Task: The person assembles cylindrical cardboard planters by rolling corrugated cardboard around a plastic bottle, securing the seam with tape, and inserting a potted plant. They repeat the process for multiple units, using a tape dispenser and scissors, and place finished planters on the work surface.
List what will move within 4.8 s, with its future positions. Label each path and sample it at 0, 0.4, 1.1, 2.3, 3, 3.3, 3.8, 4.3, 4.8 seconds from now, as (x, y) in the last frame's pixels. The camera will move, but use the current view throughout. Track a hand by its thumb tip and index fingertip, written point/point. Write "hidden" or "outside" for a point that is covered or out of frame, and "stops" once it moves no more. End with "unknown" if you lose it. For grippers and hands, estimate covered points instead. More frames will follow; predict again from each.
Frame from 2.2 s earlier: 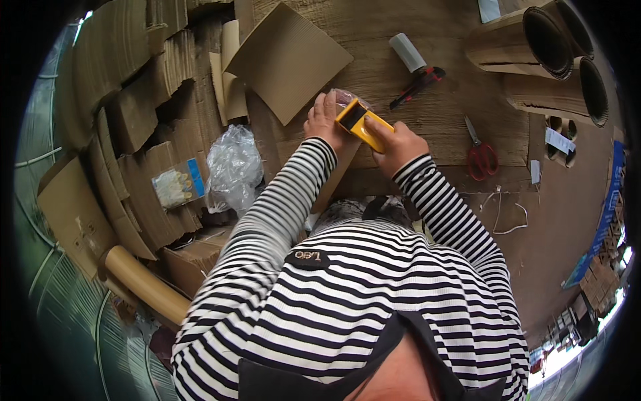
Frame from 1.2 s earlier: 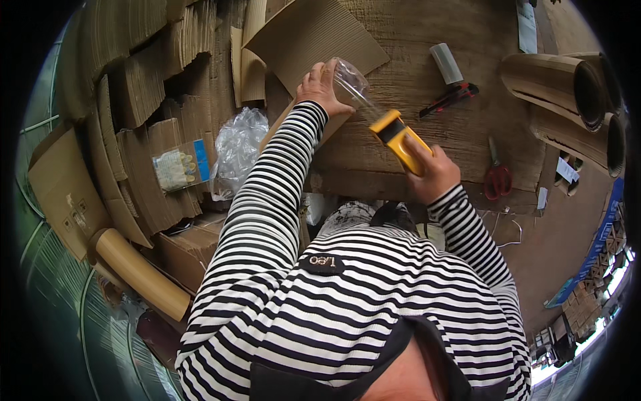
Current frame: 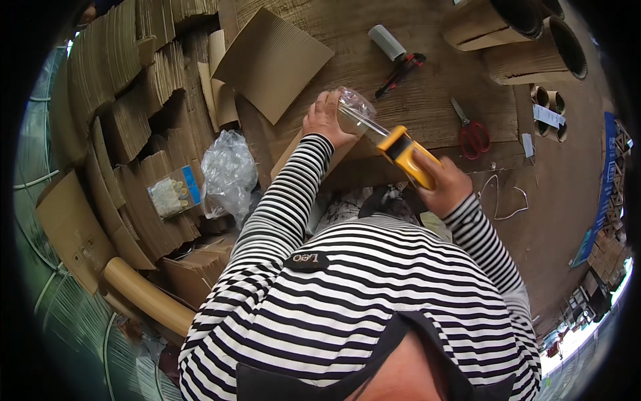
yellow tape dispenser: (407, 155) (365, 112) (355, 99) (396, 158) (412, 164) (439, 144) (403, 137) (408, 118) (415, 192)
cardboard tube planter: (329, 143) (306, 124) (291, 106) (311, 133) (322, 136) (321, 140) (327, 142) (320, 133) (327, 121)
left hand: (354, 138)/(336, 90) (310, 98)/(303, 71) (309, 92)/(302, 51) (331, 122)/(318, 78) (337, 126)/(333, 84) (362, 159)/(360, 110) (350, 163)/(329, 120) (368, 150)/(360, 99) (365, 117)/(356, 78)
right hand: (414, 182)/(411, 151) (380, 137)/(372, 110) (368, 119)/(359, 97) (404, 179)/(400, 153) (417, 178)/(424, 148) (453, 160)/(447, 126) (424, 145)/(399, 127) (418, 122)/(405, 101) (419, 195)/(417, 171)

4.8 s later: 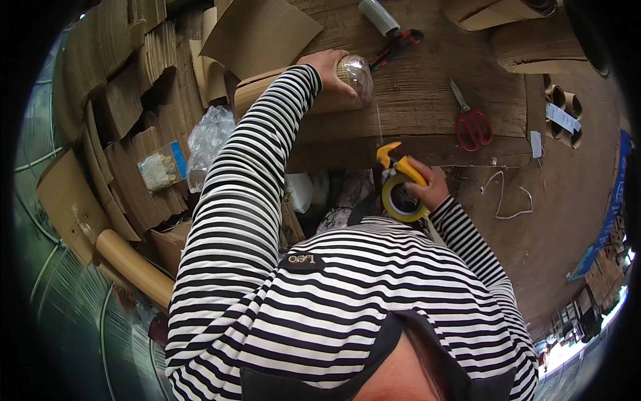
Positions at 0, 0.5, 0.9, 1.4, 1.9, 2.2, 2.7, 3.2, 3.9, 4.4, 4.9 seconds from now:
yellow tape dispenser: (402, 178) (374, 176) (332, 127) (396, 105) (404, 199) (319, 205) (414, 187) (423, 189) (467, 185) (476, 171) (502, 123)
cardboard tube planter: (311, 96) (300, 117) (303, 143) (300, 137) (315, 132) (314, 119) (305, 111) (303, 97) (389, 95) (387, 101) (380, 98)
left hand: (350, 94)/(345, 53) (353, 127)/(341, 89) (350, 164)/(308, 115) (353, 152)/(341, 101) (344, 132)/(333, 93) (341, 93)/(330, 71) (257, 127)/(254, 111) (259, 82)/(264, 70) (398, 55)/(385, 44) (374, 67)/(362, 51) (364, 60)/(354, 42)
right hand: (405, 182)/(407, 156) (381, 178)/(369, 154) (365, 115)/(343, 106) (405, 107)/(386, 86) (405, 203)/(399, 180) (338, 206)/(327, 188) (417, 196)/(425, 168) (423, 200)/(439, 175) (463, 190)/(475, 160) (470, 172)/(478, 140) (503, 117)/(508, 106)

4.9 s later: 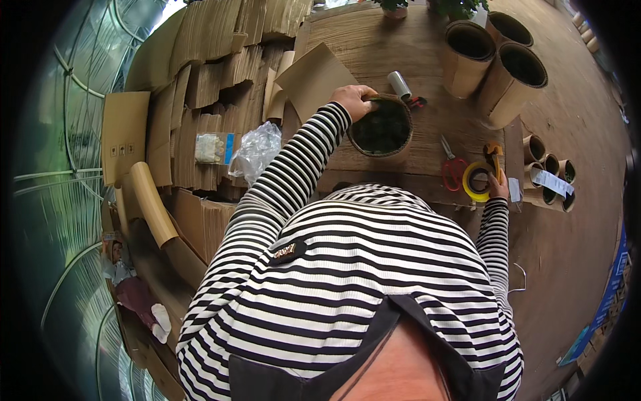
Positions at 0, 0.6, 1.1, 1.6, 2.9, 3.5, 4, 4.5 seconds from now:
yellow tape dispenser: (485, 174) (492, 161) (492, 161) (492, 161) (492, 161) (486, 180) (497, 174) (414, 145)
cardboard tube planter: (381, 128) (381, 127) (382, 130) (384, 129) (382, 128) (380, 133) (373, 156) (364, 157)
left hand: (374, 103)/(372, 94) (362, 112)/(363, 94) (369, 124)/(372, 104) (374, 130)/(372, 113) (353, 114)/(354, 101) (371, 111)/(377, 103) (352, 147)/(367, 135) (355, 137)/(367, 147)
right hand: (488, 173)/(495, 165) (391, 102)/(385, 90) (394, 111)/(392, 104) (398, 120)/(388, 109) (447, 122)/(449, 107) (487, 192)/(500, 188) (500, 180)/(503, 174) (427, 169)/(432, 139)

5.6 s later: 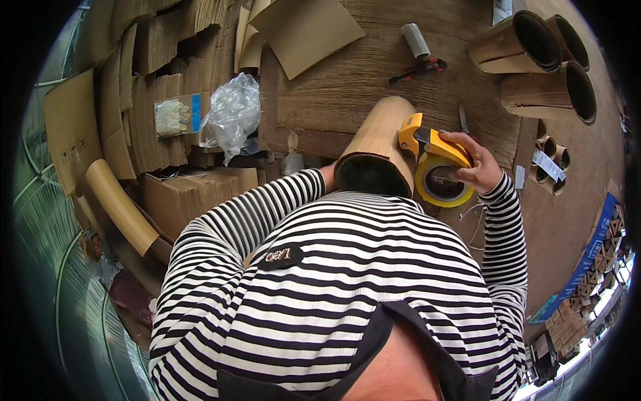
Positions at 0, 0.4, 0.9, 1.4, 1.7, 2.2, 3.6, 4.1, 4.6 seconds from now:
yellow tape dispenser: (436, 158) (434, 154) (424, 161) (415, 175) (358, 134) (380, 165) (340, 68) (490, 170) (486, 156)
cardboard tube planter: (380, 150) (387, 147) (361, 142) (343, 144) (326, 145) (323, 145) (296, 110) (305, 100) (447, 99)
left hand: (357, 157)/(369, 161) (380, 171)/(397, 160) (329, 155)/(327, 136) (312, 176)/(316, 143) (303, 186)/(296, 164) (293, 182)/(297, 147) (269, 95)/(267, 94) (271, 88)/(275, 82) (441, 59)/(442, 46)
right hand: (452, 174)/(440, 135) (444, 167)/(428, 126) (436, 172)/(421, 136) (426, 184)/(406, 151) (371, 133)/(344, 114) (397, 165)/(367, 146) (356, 73)/(369, 44) (485, 161)/(500, 164) (483, 156)/(491, 154)

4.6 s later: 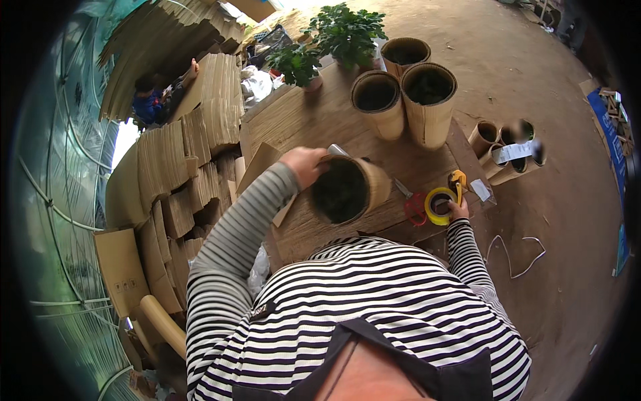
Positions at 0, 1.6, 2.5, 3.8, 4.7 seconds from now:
cardboard tube planter: (348, 188) (375, 138) (391, 132) (384, 127) (377, 137)
left hand: (327, 167)/(327, 157) (346, 92)/(335, 91) (368, 114)/(367, 109) (367, 115)/(365, 112) (333, 214)/(330, 211)
right hand: (448, 200)/(458, 192) (448, 205)/(455, 194) (397, 172)/(413, 143) (385, 173)/(400, 149) (227, 317)/(227, 318)

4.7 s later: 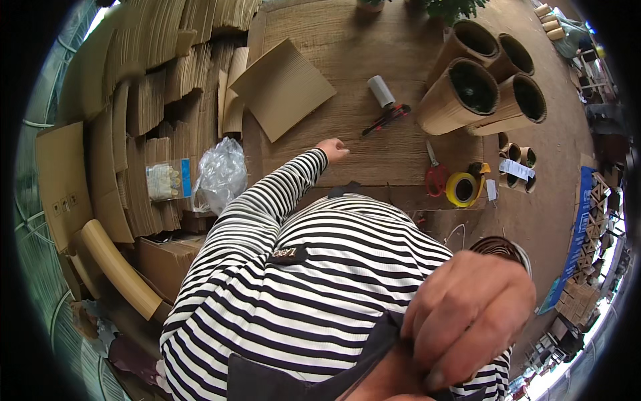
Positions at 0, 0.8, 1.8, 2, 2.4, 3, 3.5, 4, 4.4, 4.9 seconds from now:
curled roll of corrugated cardboard: (118, 271) (118, 271) (118, 271) (118, 271) (118, 271) (117, 275) (108, 288) (119, 291) (129, 338) (129, 338)
long corrugated cardboard sheet: (156, 311) (156, 311) (156, 311) (156, 311) (156, 311) (156, 311) (156, 311) (156, 311) (156, 311) (176, 374)
left hand: (348, 150)/(341, 145) (309, 132)/(312, 127) (308, 146)/(303, 138) (301, 146)/(296, 143) (280, 190)/(277, 189) (151, 291)/(148, 305) (152, 280)/(141, 284) (182, 266)/(165, 261) (229, 349)/(229, 355) (240, 345)/(234, 339)
right hand: (471, 366)/(443, 364) (295, 228)/(296, 197) (370, 164)/(368, 156) (361, 158)/(357, 150) (365, 159)/(360, 151) (347, 175)/(346, 171) (323, 174)/(325, 170) (156, 244)/(159, 208) (140, 241)/(148, 232) (165, 327)/(171, 314)

